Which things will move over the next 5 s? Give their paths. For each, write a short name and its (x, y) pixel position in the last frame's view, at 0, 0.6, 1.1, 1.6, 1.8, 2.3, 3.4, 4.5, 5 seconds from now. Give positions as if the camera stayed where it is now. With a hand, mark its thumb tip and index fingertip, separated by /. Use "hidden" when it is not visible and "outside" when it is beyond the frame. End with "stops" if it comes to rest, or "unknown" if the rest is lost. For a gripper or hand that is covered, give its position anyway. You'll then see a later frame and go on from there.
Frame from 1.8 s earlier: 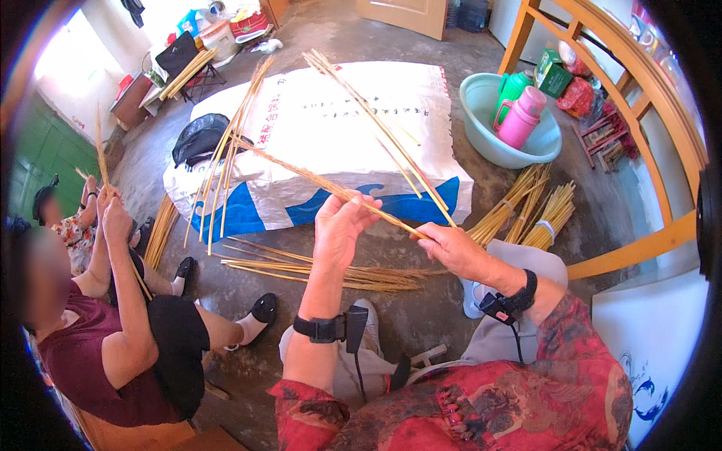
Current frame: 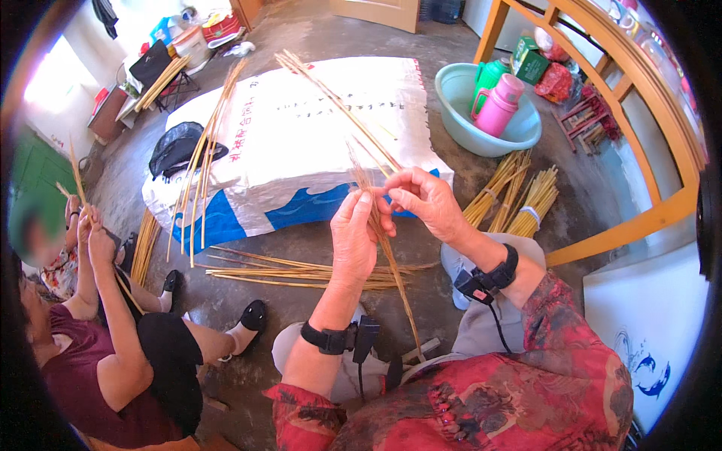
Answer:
short straw stalk with bristly head: (381, 235) (402, 241) (406, 240) (403, 232) (401, 231) (407, 236) (324, 228) (387, 122) (331, 87)
left hand: (366, 195)/(382, 194) (394, 194)/(406, 197) (401, 190)/(406, 190) (409, 189)/(408, 189) (412, 191)/(411, 189) (405, 190)/(408, 190) (242, 191)/(261, 188) (272, 186)/(287, 175) (381, 236)/(380, 231)
right hand: (395, 195)/(389, 191) (406, 185)/(400, 186) (413, 185)/(410, 183) (414, 188)/(414, 185) (414, 187)/(414, 185) (416, 187)/(410, 184) (396, 267)/(389, 268) (453, 172)/(445, 173) (376, 109)/(370, 102)

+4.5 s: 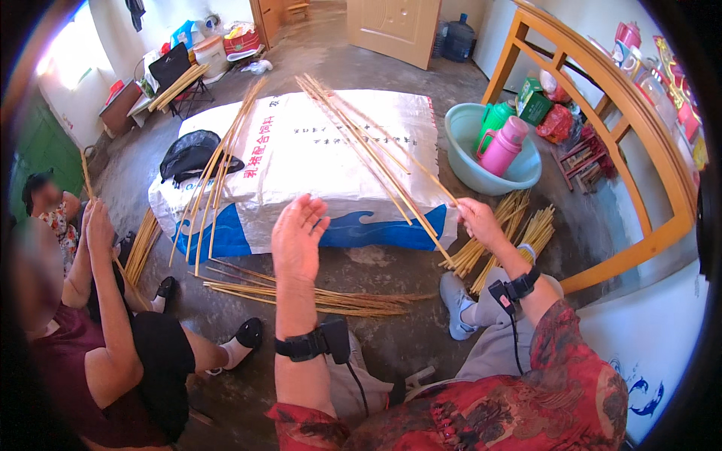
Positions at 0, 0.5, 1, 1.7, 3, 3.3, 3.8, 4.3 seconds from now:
short straw stalk with bristly head: (400, 156) (347, 116) (344, 116) hidden hidden hidden hidden hidden
left hand: (291, 205)/(305, 197) (393, 263)/(391, 258) (391, 260)/(386, 260) (281, 230)/(295, 227) unknown
right hand: (459, 207)/(451, 207) (389, 141)/(383, 134) (371, 135)/(366, 132) (357, 282)/(357, 282) (365, 287)/(363, 283) (356, 310)/(355, 310) (366, 320)/(367, 319) (368, 288)/(366, 286)

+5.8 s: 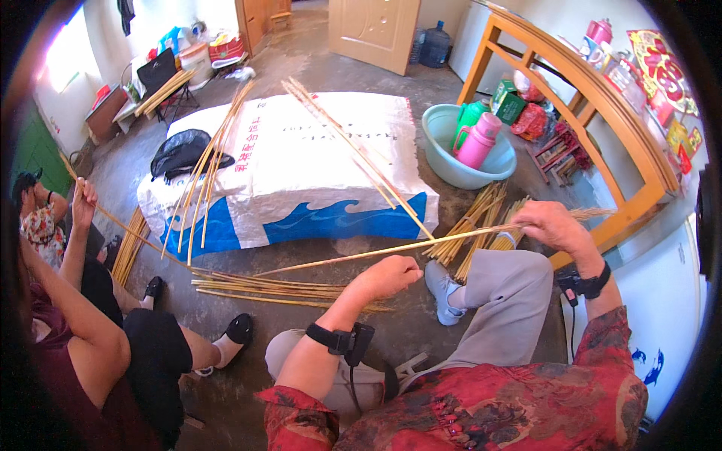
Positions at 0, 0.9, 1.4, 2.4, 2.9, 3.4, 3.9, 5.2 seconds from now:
long straw stalk with bristly head: (451, 238) (417, 128) (385, 150) (415, 153) (422, 148) (421, 142) (415, 148) (425, 147)
left hand: (418, 274)/(412, 276) (416, 192)/(429, 185) (390, 196)/(395, 195) (405, 224)/(413, 224) (406, 226)/(410, 223) (404, 228)/(409, 229) (409, 231)/(411, 230) (406, 248)/(408, 245)
right hand: (522, 232)/(516, 224) (454, 227)/(437, 226) (414, 171)/(399, 173) (414, 141)/(400, 144) (419, 136)/(410, 140) (413, 139)/(413, 145) (405, 147)/(407, 156) (421, 140)/(411, 144)

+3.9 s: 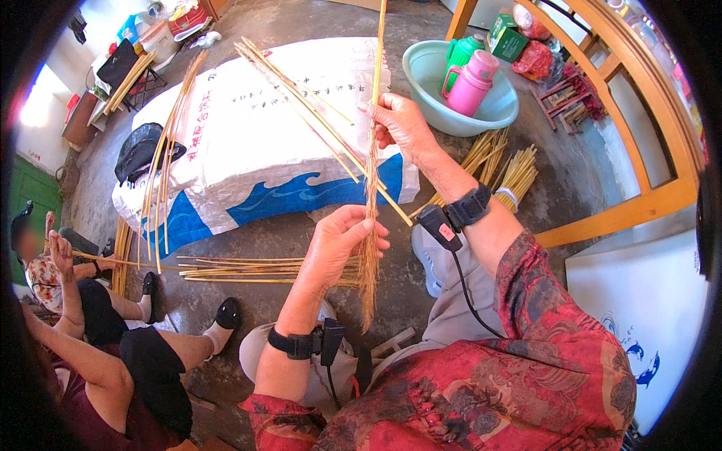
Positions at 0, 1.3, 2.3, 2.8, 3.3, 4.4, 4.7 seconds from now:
long straw stalk with bristly head: (375, 107) (388, 105) (376, 102) (374, 103) (377, 108) (401, 97) (404, 91)
left hand: (370, 220)/(375, 215) (363, 247)/(369, 240) (353, 236)/(367, 233) (385, 240)/(393, 232) (392, 251)/(397, 248) (383, 284)/(388, 269) (386, 290)/(395, 276)
right hand: (362, 107)/(368, 117) (389, 92)/(377, 98) (374, 102)/(360, 105) (374, 93)/(354, 96) (377, 89)/(358, 98) (400, 81)/(381, 91) (406, 80)/(384, 88)

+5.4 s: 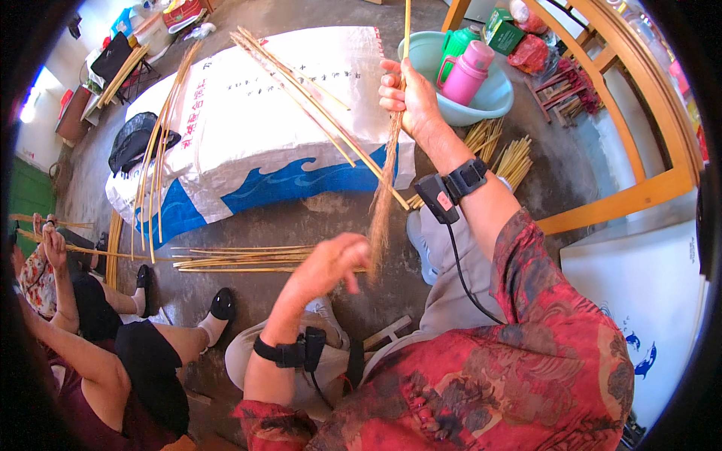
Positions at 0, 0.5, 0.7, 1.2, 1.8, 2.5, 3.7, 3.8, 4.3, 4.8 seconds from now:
long straw stalk with bristly head: (404, 77) (396, 80) (390, 80) (396, 69) (375, 81) (389, 81) (387, 84) (386, 72) (360, 108) (320, 158)
left hand: (365, 251)/(367, 248) (378, 239)/(379, 225) (382, 233)/(386, 223) (366, 232)/(358, 213) (361, 209)/(364, 210) (319, 208)/(311, 201) (332, 216)/(339, 222) (329, 218)/(335, 224) (303, 203)/(307, 194) (267, 186)/(279, 173)
right hand: (406, 60)/(383, 67) (398, 66)/(377, 74) (391, 70)/(372, 79) (397, 68)/(374, 74) (385, 74)/(361, 82) (381, 75)/(367, 88) (370, 89)/(361, 101) (364, 94)/(356, 106) (337, 117)/(328, 125) (339, 140)/(324, 144)

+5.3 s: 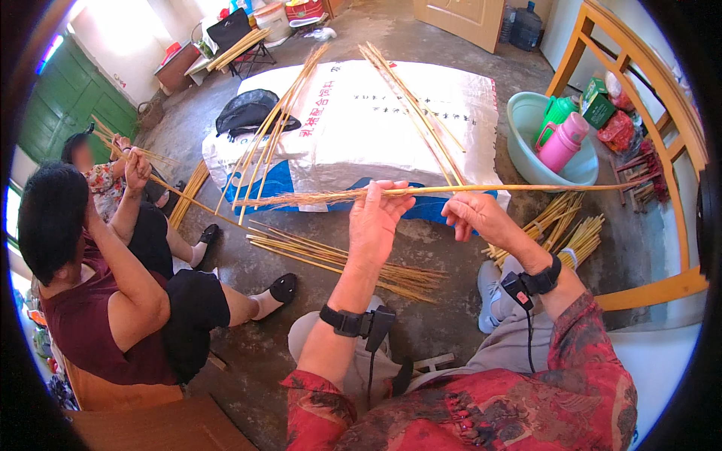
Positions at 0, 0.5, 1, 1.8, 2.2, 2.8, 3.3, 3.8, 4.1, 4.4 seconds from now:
long straw stalk with bristly head: (434, 189) (437, 203) (438, 217) (438, 226) (445, 221) (433, 217) (432, 219) (468, 155) (410, 163) (405, 176)
left hand: (373, 186)/(389, 185) (357, 181)/(374, 184) (265, 180)/(284, 169) (246, 185)/(256, 178) (238, 187)/(254, 178) (316, 168)/(337, 160) (316, 165)/(336, 160) (321, 167)/(337, 158) (409, 165)/(416, 159) (381, 152)/(396, 147)
right hand: (454, 202)/(446, 217) (473, 210)/(470, 203) (479, 230)/(470, 226) (480, 236)/(473, 240) (481, 231)/(476, 225) (464, 230)/(458, 240) (465, 235)/(457, 234) (515, 199)/(511, 198) (488, 205)/(481, 199) (465, 222)/(460, 213)

